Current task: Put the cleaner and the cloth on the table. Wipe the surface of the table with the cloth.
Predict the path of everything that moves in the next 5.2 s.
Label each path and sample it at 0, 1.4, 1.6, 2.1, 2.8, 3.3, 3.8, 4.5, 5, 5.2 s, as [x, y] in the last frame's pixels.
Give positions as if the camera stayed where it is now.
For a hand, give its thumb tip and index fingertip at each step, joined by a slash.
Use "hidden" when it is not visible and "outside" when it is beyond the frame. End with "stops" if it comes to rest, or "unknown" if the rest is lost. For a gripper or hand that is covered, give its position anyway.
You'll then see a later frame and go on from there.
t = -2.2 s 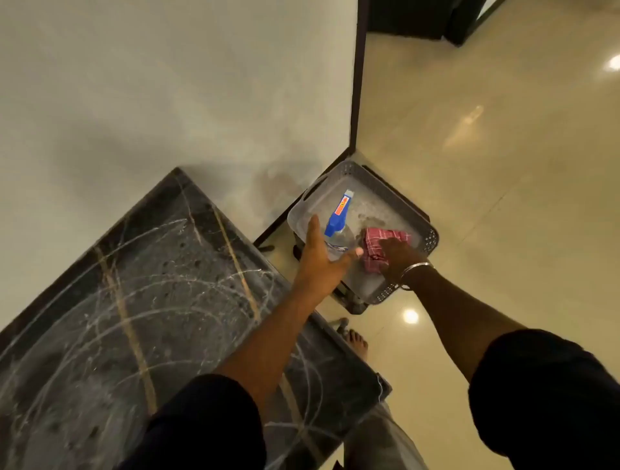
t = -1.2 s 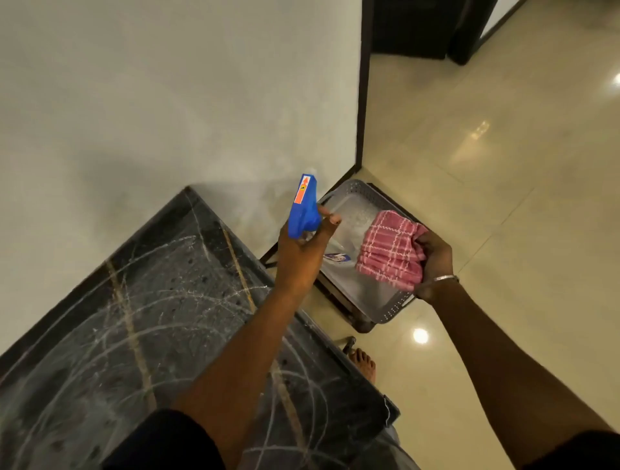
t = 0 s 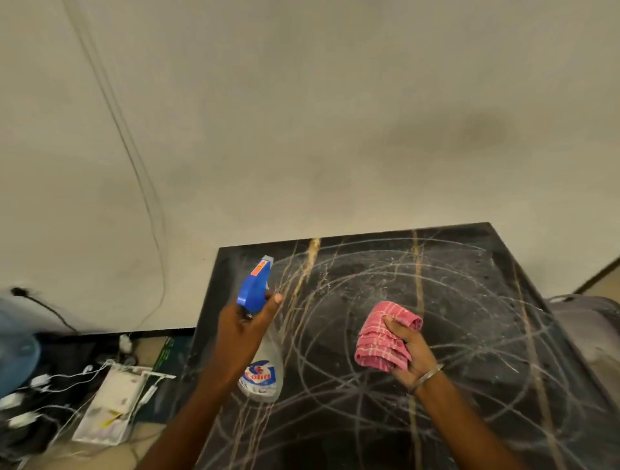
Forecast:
clear spray bottle with blue nozzle: [263, 347] [150, 337] [148, 335] [158, 306] [157, 296] [164, 296] [159, 302] [157, 319] [149, 335] [144, 340]
pink checked cloth: [387, 336] [238, 296] [230, 293] [238, 245] [225, 256] [231, 255] [227, 256] [218, 278] [227, 283] [217, 293]
left hand: [278, 299]/[276, 302] [195, 295]/[193, 290] [192, 292]/[191, 289] [187, 266]/[187, 267] [181, 260]/[180, 261] [188, 261]/[187, 262] [184, 265]/[184, 266] [186, 281]/[186, 281] [181, 296]/[180, 296] [176, 296]/[175, 300]
right hand: [385, 327]/[373, 321] [240, 293]/[248, 286] [231, 290]/[237, 284] [228, 245]/[242, 235] [211, 271]/[216, 254] [215, 271]/[222, 252] [212, 271]/[221, 257] [206, 292]/[214, 278] [216, 296]/[227, 280] [206, 305]/[214, 290]

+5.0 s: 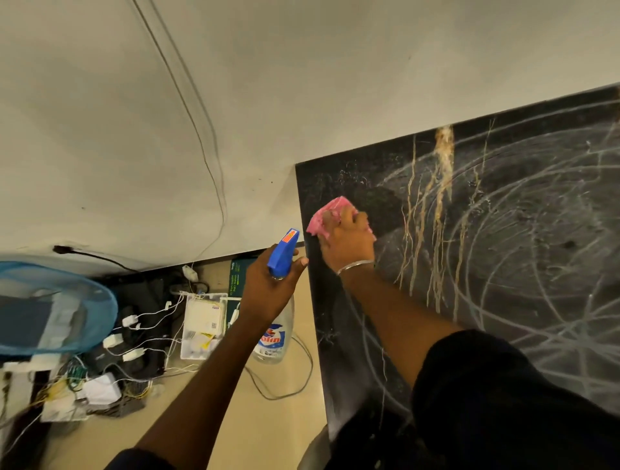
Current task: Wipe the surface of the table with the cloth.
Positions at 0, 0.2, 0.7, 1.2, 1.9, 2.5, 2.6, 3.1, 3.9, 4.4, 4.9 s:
clear spray bottle with blue nozzle: [279, 317] [279, 327] [265, 333] [256, 339] [257, 369] [252, 404] [249, 412] [257, 433] [279, 459] outside outside
pink checked cloth: [335, 217] [327, 234] [328, 247] [371, 250] [360, 284] [381, 300] [341, 313] [397, 318] [380, 348] [385, 368] [354, 412]
left hand: [303, 257]/[292, 254] [302, 263]/[290, 261] [293, 277]/[285, 269] [288, 284]/[282, 278] [291, 314]/[284, 307] [287, 345]/[280, 344] [286, 353]/[278, 353] [298, 374]/[289, 374] [326, 401]/[316, 394] [337, 418]/[329, 417] [328, 440]/[322, 435]
right hand: [325, 238]/[332, 212] [318, 253]/[320, 231] [314, 265]/[324, 242] [362, 265]/[375, 247] [347, 301]/[361, 278] [368, 318]/[384, 298] [329, 333]/[341, 309] [384, 336]/[401, 314] [363, 368]/[381, 340] [373, 401]/[385, 367] [327, 446]/[334, 416]

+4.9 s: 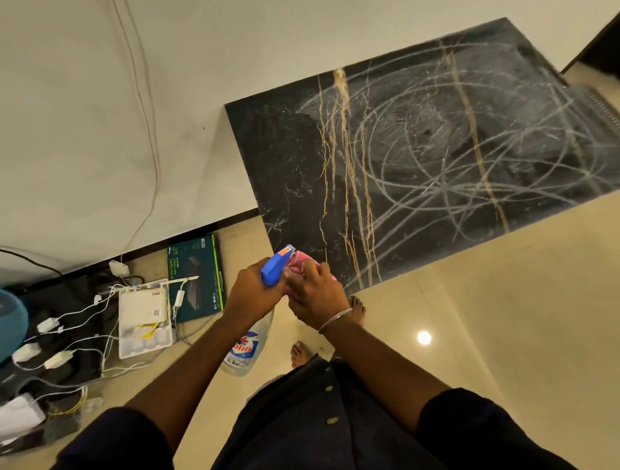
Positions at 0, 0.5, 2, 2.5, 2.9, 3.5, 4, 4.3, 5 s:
clear spray bottle with blue nozzle: [256, 327] [264, 313] [295, 247] [276, 236] [266, 224] [263, 201] [268, 193] [266, 188] [265, 183]
pink checked cloth: [304, 265] [378, 234] [382, 174] [336, 185] [331, 161] [353, 149] [318, 156] [353, 138] [354, 120]
left hand: [287, 273]/[281, 270] [297, 258]/[292, 261] [316, 196]/[312, 198] [304, 187]/[299, 186] [292, 176]/[287, 177] [291, 158]/[288, 157] [298, 150]/[293, 148] [294, 145]/[290, 144] [292, 140]/[288, 138]
right hand: [288, 296]/[289, 274] [364, 250]/[377, 233] [374, 192]/[381, 177] [336, 204]/[331, 185] [325, 174]/[330, 156] [348, 164]/[352, 147] [314, 174]/[315, 156] [344, 150]/[353, 136] [344, 132]/[352, 118]

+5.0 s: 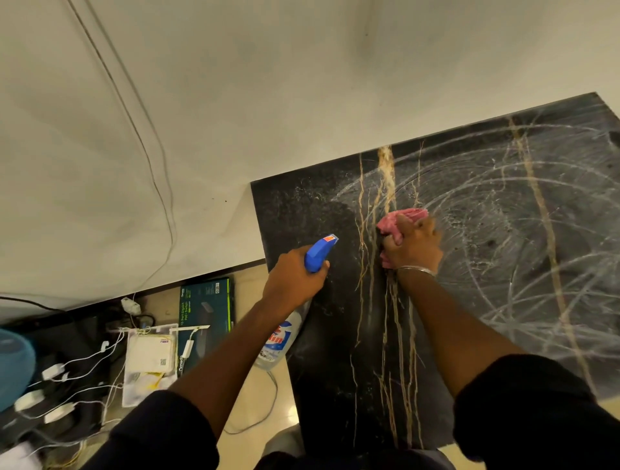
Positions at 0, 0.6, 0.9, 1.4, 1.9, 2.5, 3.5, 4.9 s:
clear spray bottle with blue nozzle: [290, 318] [296, 300] [297, 295] [295, 277] [285, 271] [276, 323] [376, 324] [374, 270]
pink checked cloth: [401, 224] [405, 207] [338, 207] [390, 187] [367, 171] [361, 242] [420, 191] [429, 154]
left hand: [327, 261]/[322, 258] [328, 243]/[323, 238] [329, 234]/[322, 229] [323, 219]/[317, 215] [314, 212]/[306, 209] [314, 253]/[308, 256] [402, 251]/[396, 252] [384, 209]/[383, 212]
right hand: [388, 238]/[399, 219] [396, 220]/[405, 202] [333, 229]/[339, 210] [377, 197]/[390, 183] [364, 183]/[369, 166] [368, 242]/[365, 222] [428, 200]/[420, 183] [431, 169]/[429, 150]

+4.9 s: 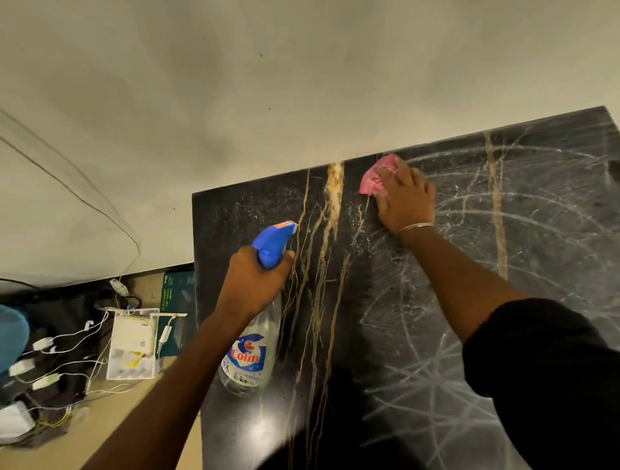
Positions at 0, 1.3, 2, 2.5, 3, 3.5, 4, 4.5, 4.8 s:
clear spray bottle with blue nozzle: [259, 325] [270, 398] [293, 418] [286, 441] [278, 465] outside outside outside outside
pink checked cloth: [381, 175] [358, 252] [373, 278] [340, 307] [407, 304] [397, 335] [346, 375] [390, 384] [361, 411]
left hand: [287, 253]/[283, 258] [298, 314]/[294, 319] [325, 337]/[320, 340] [325, 359]/[319, 365] [320, 382]/[314, 386] [323, 401]/[313, 405] [305, 425]/[296, 427] [315, 456]/[307, 458] [322, 466]/outside
right hand: [381, 194]/[382, 171] [362, 274]/[359, 249] [377, 303]/[377, 275] [336, 339]/[337, 313] [402, 329]/[410, 305] [402, 362]/[404, 335] [346, 404]/[349, 375] [383, 411]/[392, 382] [364, 445]/[366, 412]

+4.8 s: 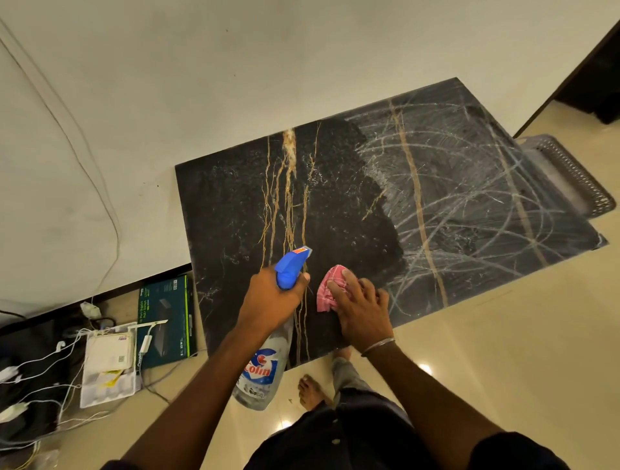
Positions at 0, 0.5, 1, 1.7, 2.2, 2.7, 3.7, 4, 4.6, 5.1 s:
clear spray bottle with blue nozzle: [270, 340] [279, 358] [286, 369] [295, 338] [328, 289] [339, 269] [337, 255] [327, 251] [323, 232] [316, 218]
pink checked cloth: [334, 288] [323, 318] [433, 282] [427, 257] [368, 270] [385, 226] [359, 217] [417, 177] [399, 175] [340, 179]
left hand: [304, 275]/[299, 279] [319, 291]/[311, 295] [330, 303]/[321, 306] [337, 277]/[329, 280] [363, 236]/[359, 241] [372, 220]/[367, 223] [354, 203]/[350, 203] [344, 196]/[341, 199] [340, 180]/[338, 183] [334, 170]/[328, 175]
right hand: [341, 313]/[338, 287] [323, 348]/[320, 319] [426, 299]/[436, 281] [426, 276]/[433, 256] [373, 290]/[367, 266] [384, 248]/[387, 225] [367, 236]/[359, 215] [417, 197]/[420, 176] [403, 193]/[402, 175] [346, 199]/[342, 180]

